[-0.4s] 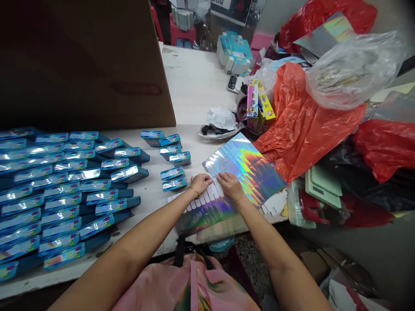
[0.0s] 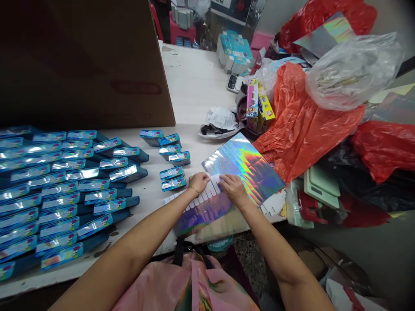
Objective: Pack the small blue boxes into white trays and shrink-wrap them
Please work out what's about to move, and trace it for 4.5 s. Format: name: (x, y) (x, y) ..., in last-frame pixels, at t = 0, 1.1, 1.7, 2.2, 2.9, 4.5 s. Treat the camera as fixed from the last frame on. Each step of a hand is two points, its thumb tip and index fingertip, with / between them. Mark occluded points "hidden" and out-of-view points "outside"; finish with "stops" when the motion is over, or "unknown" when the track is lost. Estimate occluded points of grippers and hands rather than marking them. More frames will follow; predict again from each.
small holographic sticker sheet with white strips: (203, 208) (203, 208) (203, 208) (203, 208) (195, 204) (183, 213)
large holographic sheet: (244, 168) (244, 168) (244, 168) (244, 168) (244, 168) (260, 229)
holographic sticker strip: (215, 177) (158, 150) (160, 142) (166, 143) hidden hidden
left hand: (210, 179)/(209, 181) (146, 146)/(151, 147) (154, 144)/(153, 145) (157, 147)/(158, 143) (173, 208)/(169, 194) (156, 227)/(162, 215)
right hand: (223, 185)/(220, 184) (165, 145)/(167, 146) (169, 138)/(168, 140) (175, 141)/(171, 139) (213, 196)/(222, 181) (277, 219)/(275, 218)

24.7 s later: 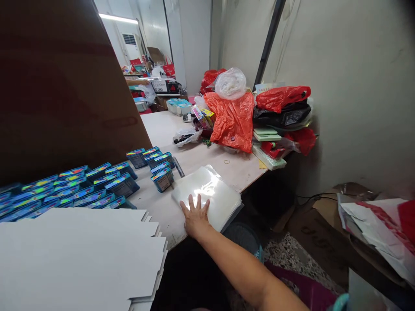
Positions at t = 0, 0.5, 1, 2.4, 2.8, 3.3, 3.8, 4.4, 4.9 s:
stack of clear plastic sleeves: (207, 197) (220, 177) (246, 165) stops
stack of white die-cut tray blanks: hidden hidden (107, 255) (214, 159) (209, 164) (212, 173) (211, 178) (207, 186) (207, 186)
single white die-cut tray blank: hidden hidden hidden hidden hidden hidden hidden (211, 174) (176, 182)
right hand: (187, 222)/(181, 203) (207, 188)/(200, 178) (186, 196)/(183, 192) (232, 165)/(235, 164) (211, 191)/(213, 179) (219, 183)/(222, 178) (232, 184)/(237, 184) (221, 206)/(217, 192) (205, 229)/(193, 219)

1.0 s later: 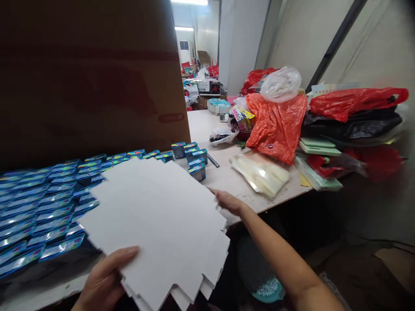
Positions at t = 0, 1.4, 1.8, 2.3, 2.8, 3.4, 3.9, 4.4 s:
stack of white die-cut tray blanks: (159, 226) (253, 162) (248, 166) (250, 177) (247, 181) (244, 190) stops
single white die-cut tray blank: hidden hidden hidden hidden hidden (243, 176) (214, 177) (196, 207)
right hand: (218, 192)/(214, 188) (267, 171)/(270, 171) (240, 193)/(244, 182) (251, 187)/(254, 183) (265, 193)/(270, 194) (249, 212)/(246, 197) (236, 232)/(226, 218) (206, 259)/(199, 250)

